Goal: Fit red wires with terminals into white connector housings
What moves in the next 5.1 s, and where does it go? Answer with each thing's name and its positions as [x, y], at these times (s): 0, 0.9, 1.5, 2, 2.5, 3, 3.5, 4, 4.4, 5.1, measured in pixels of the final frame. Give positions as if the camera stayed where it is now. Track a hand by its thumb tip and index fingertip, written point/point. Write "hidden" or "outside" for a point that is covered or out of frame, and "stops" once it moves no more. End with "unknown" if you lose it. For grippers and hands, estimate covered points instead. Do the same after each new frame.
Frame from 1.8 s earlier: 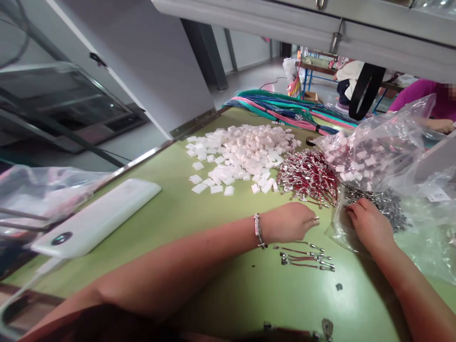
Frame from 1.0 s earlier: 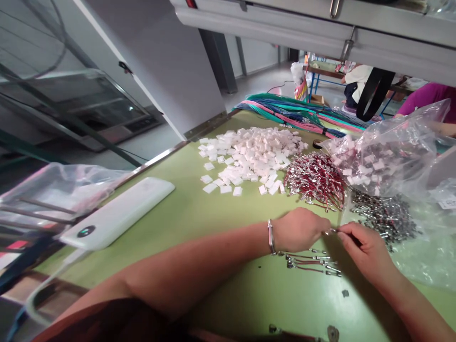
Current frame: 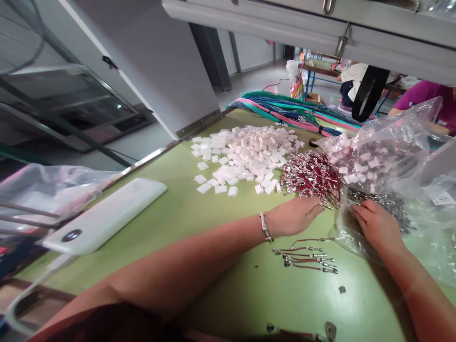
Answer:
red wire with metal ends: hidden [328, 234] [306, 273] stops
red wire with metal ends: hidden hidden hidden [321, 191] [320, 207] [328, 223] [328, 237] [306, 258] stops
red wire with metal ends: hidden hidden hidden [317, 210] [317, 210] [317, 210] [317, 210] [324, 217] [326, 210] [329, 220]
left hand: [322, 207]/[318, 217] [320, 236]/[317, 238] [319, 210]/[318, 213] [319, 190]/[321, 195] [323, 209]/[325, 217] [328, 222]/[323, 232] [316, 238]/[317, 241] [321, 218]/[319, 219] [322, 208]/[321, 214] [327, 218]/[324, 226]
right hand: [356, 210]/[354, 210] [332, 231]/[334, 242] [362, 216]/[361, 221] [356, 214]/[354, 215] [353, 217]/[351, 220] [339, 225]/[334, 224] [332, 238]/[337, 252] [356, 209]/[351, 208] [357, 211]/[353, 210] [339, 223]/[334, 226]

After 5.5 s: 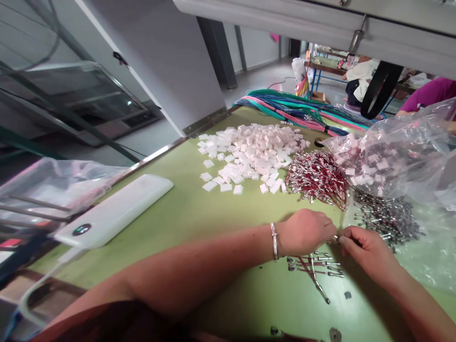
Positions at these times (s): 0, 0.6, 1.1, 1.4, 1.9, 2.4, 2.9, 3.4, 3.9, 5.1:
red wire with metal ends: [333, 237] [317, 263] hidden hidden hidden hidden hidden hidden hidden hidden
red wire with metal ends: hidden [323, 206] [322, 212] [319, 217] [325, 209] [333, 220] [322, 200] [326, 209] [328, 212] [331, 235]
small bunch of red wires with terminals: [314, 265] [305, 289] stops
left hand: [327, 236]/[325, 239] [323, 258]/[306, 253] [322, 212]/[310, 225] [324, 211]/[325, 222] [326, 210]/[326, 219] [330, 221]/[328, 232] [318, 200]/[321, 211] [324, 209]/[325, 218] [325, 213]/[325, 222] [329, 244]/[320, 239]
right hand: [342, 237]/[345, 252] [331, 211]/[335, 218] [329, 220]/[330, 226] [329, 228]/[328, 237] [365, 214]/[367, 220] [336, 225]/[339, 230] [339, 214]/[340, 216] [339, 208]/[337, 212] [336, 215]/[333, 220] [344, 202]/[340, 205]

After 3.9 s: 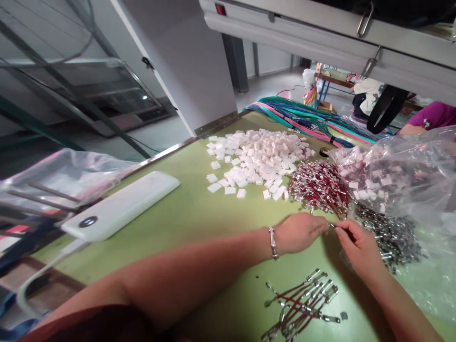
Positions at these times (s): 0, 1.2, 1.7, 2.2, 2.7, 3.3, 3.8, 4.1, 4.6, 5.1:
red wire with metal ends: [328, 225] [331, 249] [325, 285] hidden hidden hidden hidden hidden hidden hidden
red wire with metal ends: hidden hidden hidden hidden [319, 215] [316, 204] [315, 219] [314, 202] [323, 212] [322, 214]
left hand: [326, 226]/[325, 235] [328, 260]/[318, 253] [330, 287]/[310, 278] [323, 211]/[329, 212] [323, 198]/[326, 210] [312, 193]/[314, 205] [319, 205]/[323, 216] [304, 210]/[310, 214] [325, 212]/[324, 223] [325, 215]/[325, 227]
right hand: [337, 229]/[334, 234] [346, 216]/[341, 218] [323, 191]/[328, 200] [343, 183]/[341, 185] [327, 224]/[323, 223] [323, 205]/[327, 219] [309, 234]/[312, 241] [349, 222]/[347, 230] [361, 229]/[358, 231] [359, 228]/[359, 232]

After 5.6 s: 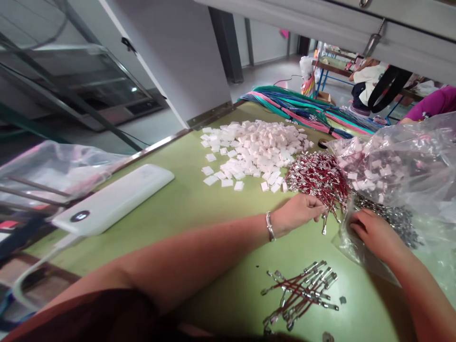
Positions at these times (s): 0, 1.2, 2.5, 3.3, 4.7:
red wire with metal ends: [322, 208] [326, 227] [306, 249] [317, 249] [302, 257]
left hand: [326, 210]/[325, 218] [326, 229]/[322, 238] [331, 223]/[329, 234] [319, 258]/[301, 255] [323, 207]/[321, 217]
right hand: [356, 223]/[354, 227] [332, 228]/[331, 242] [341, 224]/[337, 228] [329, 226]/[322, 224] [346, 219]/[340, 223]

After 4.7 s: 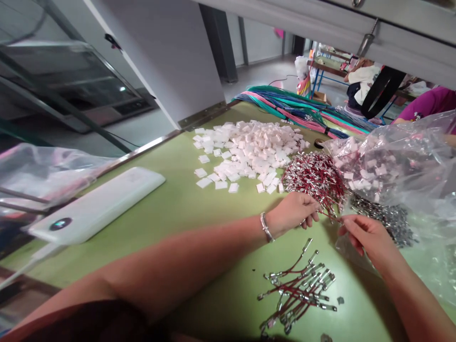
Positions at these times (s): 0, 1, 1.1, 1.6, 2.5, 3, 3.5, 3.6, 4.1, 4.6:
red wire with metal ends: [318, 208] [322, 209] [322, 210] [324, 214] [324, 229] [295, 254] [295, 254] [295, 254] [295, 254] hidden
red wire with metal ends: hidden hidden hidden hidden hidden [320, 230] [328, 221] [329, 221] [330, 224] [326, 242]
left hand: [320, 207]/[318, 217] [324, 211]/[320, 221] [324, 212]/[321, 221] [329, 219]/[324, 226] [320, 228]/[324, 237] [320, 232]/[305, 245] [326, 224]/[320, 234] [327, 224]/[320, 235] [326, 226]/[321, 237] [327, 241]/[317, 244]
right hand: [343, 219]/[337, 223] [366, 234]/[365, 232] [364, 231]/[363, 231] [349, 223]/[347, 225] [331, 233]/[332, 248] [358, 211]/[356, 213] [337, 227]/[332, 228] [338, 226]/[333, 226] [339, 229]/[334, 232] [333, 240]/[332, 251]

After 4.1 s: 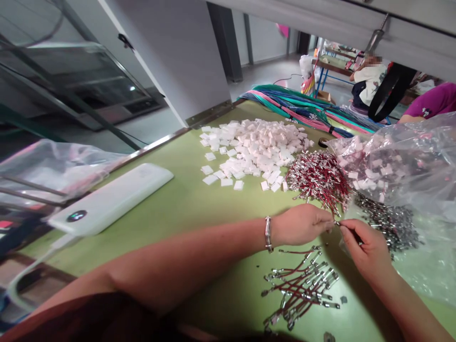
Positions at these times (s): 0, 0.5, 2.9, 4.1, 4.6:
red wire with metal ends: [333, 223] [330, 242] hidden hidden hidden
small bunch of red wires with terminals: [301, 288] [301, 288] [301, 288] [300, 244] [304, 241]
white connector housing: hidden hidden [241, 150] [270, 196] [295, 217]
left hand: [329, 225]/[325, 236] [330, 241]/[321, 244] [250, 152]/[253, 150] [267, 203]/[274, 199] [293, 223]/[298, 217]
right hand: [343, 229]/[338, 231] [337, 239]/[336, 250] [350, 248]/[347, 243] [311, 253]/[311, 253] [321, 251]/[320, 256]

